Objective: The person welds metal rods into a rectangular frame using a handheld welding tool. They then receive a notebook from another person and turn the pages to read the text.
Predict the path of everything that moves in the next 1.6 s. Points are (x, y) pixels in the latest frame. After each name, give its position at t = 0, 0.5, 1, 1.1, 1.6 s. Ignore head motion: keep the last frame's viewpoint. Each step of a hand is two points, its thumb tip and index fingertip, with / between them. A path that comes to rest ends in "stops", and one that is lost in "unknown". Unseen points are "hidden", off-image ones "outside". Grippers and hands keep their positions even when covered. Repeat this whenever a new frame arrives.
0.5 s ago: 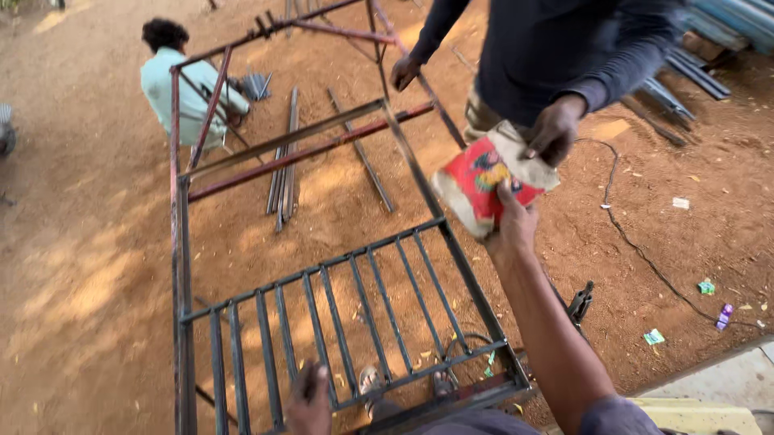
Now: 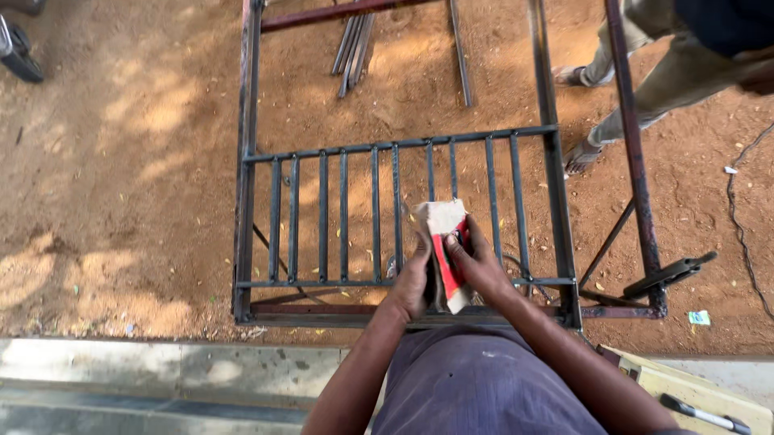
worn red-covered notebook: (443, 254) (446, 268) (450, 266) (444, 270) (436, 284)
left hand: (415, 234)/(453, 235) (409, 237)/(447, 236) (415, 236)/(448, 231) (423, 240)/(451, 235) (451, 269)/(457, 253)
right hand: (459, 238)/(475, 217) (460, 255)/(459, 241) (497, 240)/(489, 242) (485, 247)/(476, 249) (456, 277)/(462, 230)

